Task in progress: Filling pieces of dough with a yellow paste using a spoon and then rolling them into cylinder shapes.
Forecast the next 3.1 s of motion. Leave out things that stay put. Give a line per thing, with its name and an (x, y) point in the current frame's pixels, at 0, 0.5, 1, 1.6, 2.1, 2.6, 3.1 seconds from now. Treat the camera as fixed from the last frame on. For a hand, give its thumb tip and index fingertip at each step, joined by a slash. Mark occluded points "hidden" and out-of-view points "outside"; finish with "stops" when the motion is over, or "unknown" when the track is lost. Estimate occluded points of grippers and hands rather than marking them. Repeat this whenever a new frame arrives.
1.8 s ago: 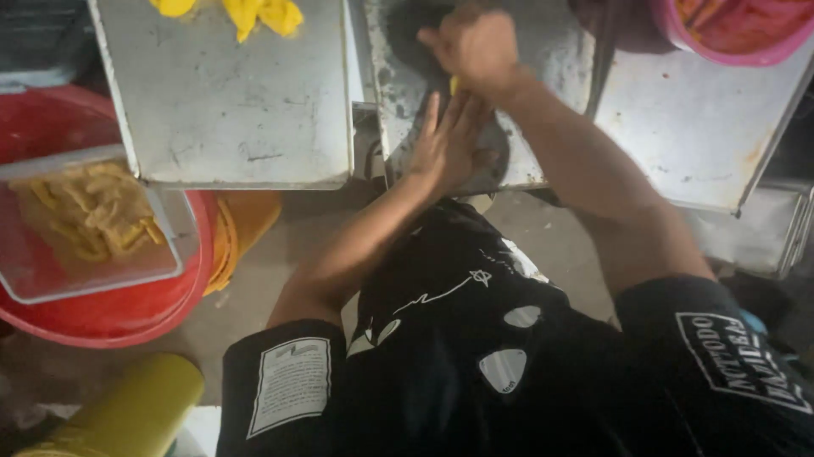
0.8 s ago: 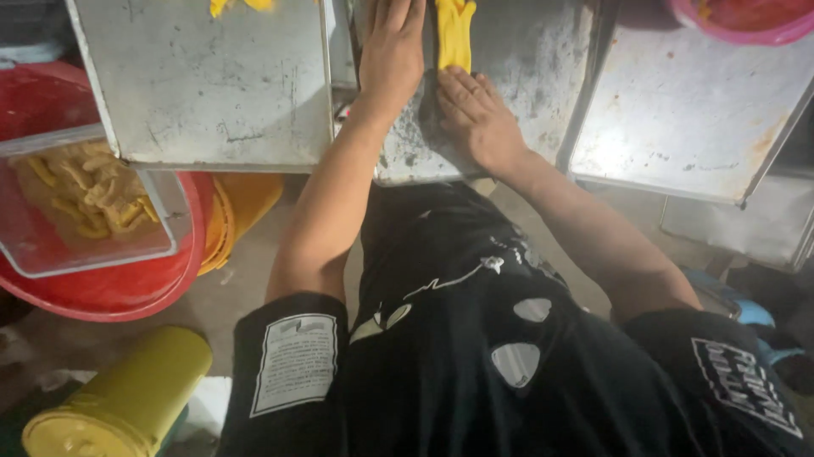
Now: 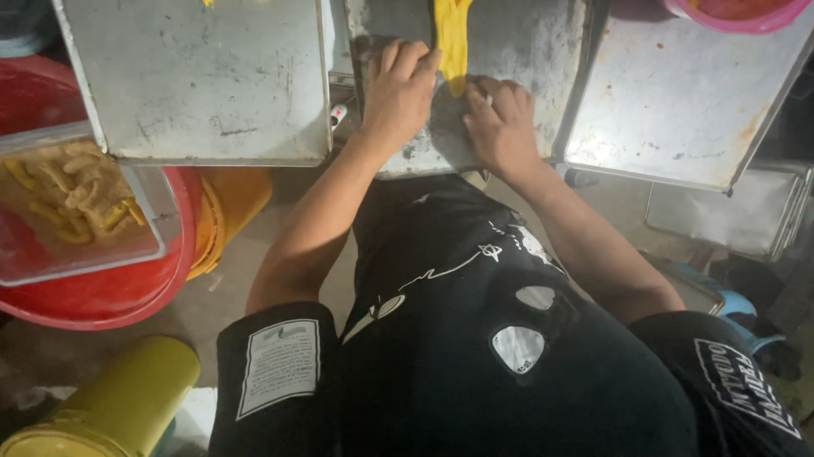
yellow dough piece: (452, 41) (454, 41) (452, 33) (451, 37) (446, 31) (446, 49) (451, 74)
left hand: (430, 80)/(436, 51) (434, 95)/(441, 68) (428, 74)/(434, 61) (423, 3)/outside (430, 40)/(432, 34) (436, 51)/(435, 29) (447, 83)/(448, 50)
right hand: (470, 124)/(469, 91) (453, 132)/(454, 97) (462, 117)/(461, 100) outside (474, 49)/(452, 31) (459, 51)/(463, 30) (460, 82)/(457, 52)

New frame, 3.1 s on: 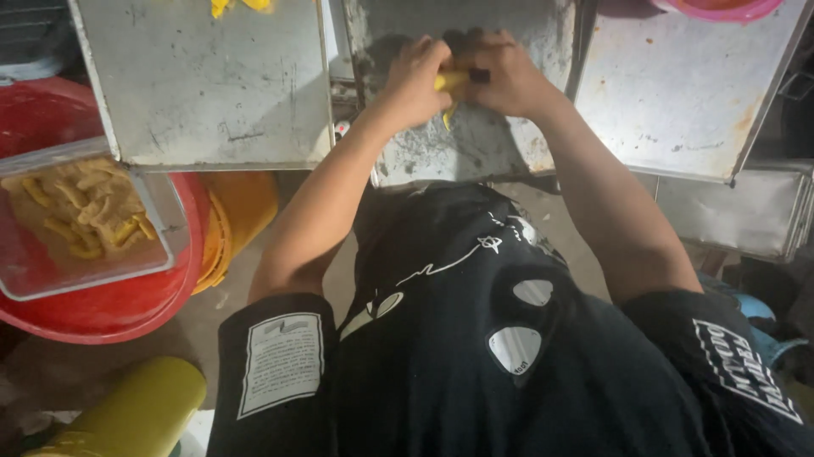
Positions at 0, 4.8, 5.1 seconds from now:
yellow dough piece: (449, 83) (478, 22) (354, 101)
left hand: (445, 91)/(445, 60) (470, 28)/(473, 5) (344, 105)/(339, 74)

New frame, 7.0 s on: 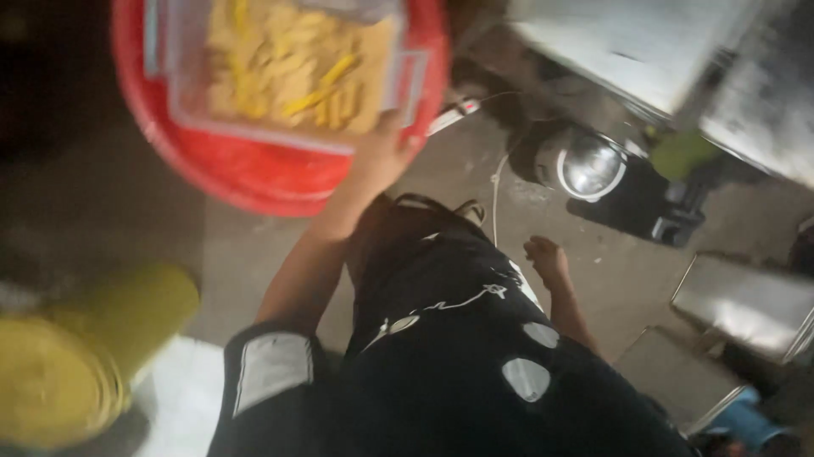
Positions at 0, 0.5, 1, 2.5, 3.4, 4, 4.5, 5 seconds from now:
clear plastic tub of crumb coating: (282, 70) (240, 76) stops
left hand: (415, 135)/(402, 96) (538, 2)/outside outside outside outside outside outside outside
right hand: (530, 239)/(530, 234) (562, 254)/(564, 252) (609, 188)/(609, 177) outside outside outside outside outside

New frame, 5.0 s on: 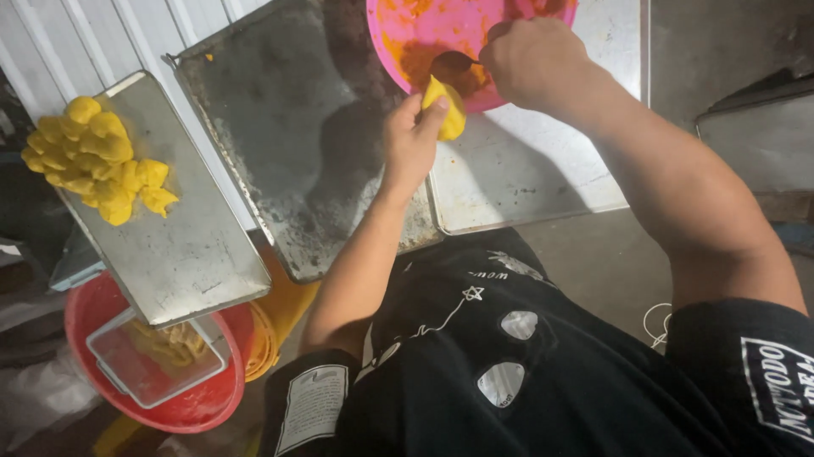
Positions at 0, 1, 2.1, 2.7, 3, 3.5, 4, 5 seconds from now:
yellow dough piece: (444, 109) (491, 89) (396, 129) (310, 158) (285, 162) (283, 211) (300, 214) (328, 110)
metal spoon: (471, 65) (525, 36) (433, 128) (336, 190) (482, 206) (527, 131) (574, 52) (574, 52)
left hand: (444, 102)/(446, 106) (492, 85)/(490, 81) (365, 131)/(384, 113) (292, 159)/(307, 142) (259, 158)/(277, 143) (262, 219)/(294, 201) (273, 223)/(300, 184) (331, 99)/(341, 92)
right hand: (507, 70)/(503, 68) (553, 38)/(554, 36) (461, 144)/(453, 128) (363, 198)/(354, 193) (474, 173)/(473, 172) (459, 134)/(457, 82) (312, 246)/(306, 199) (360, 146)/(377, 119)

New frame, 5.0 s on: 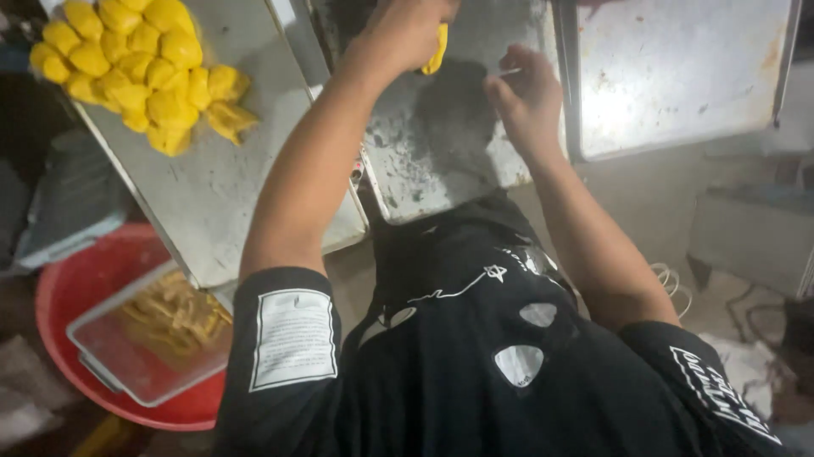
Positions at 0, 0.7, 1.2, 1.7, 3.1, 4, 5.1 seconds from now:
yellow dough piece: (435, 51) hidden hidden (439, 40) (444, 67) (438, 78) hidden
right hand: (487, 86)/(507, 58) (491, 67)/(500, 50) (402, 9)/(425, 6) unknown

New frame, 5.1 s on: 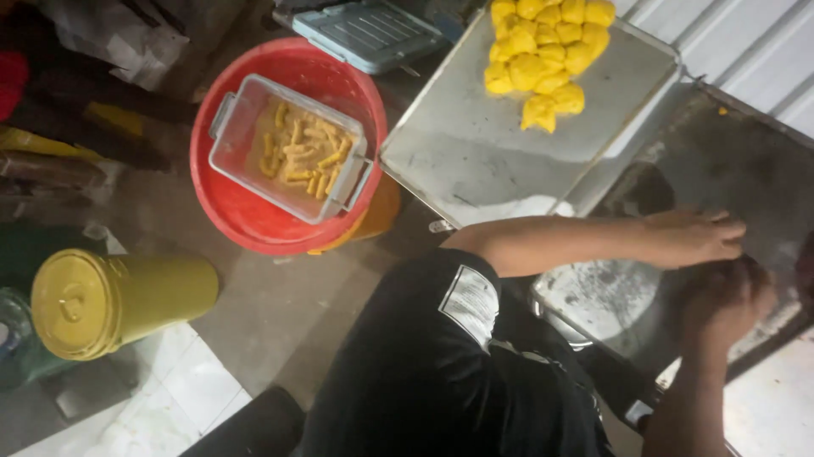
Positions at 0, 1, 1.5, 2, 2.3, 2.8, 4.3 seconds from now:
yellow dough piece: hidden (702, 208) (639, 242) (651, 243) (658, 243) (650, 255) (307, 196)
left hand: (699, 266)/(719, 256) (807, 198)/(798, 137) (658, 293)/(671, 240) unknown
right hand: (723, 282)/(731, 267) (713, 267)/(733, 249) (712, 252)/(736, 234) (728, 268)/(751, 252) (728, 260)/(748, 244) (720, 254)/(729, 240) (495, 357)/(501, 331)

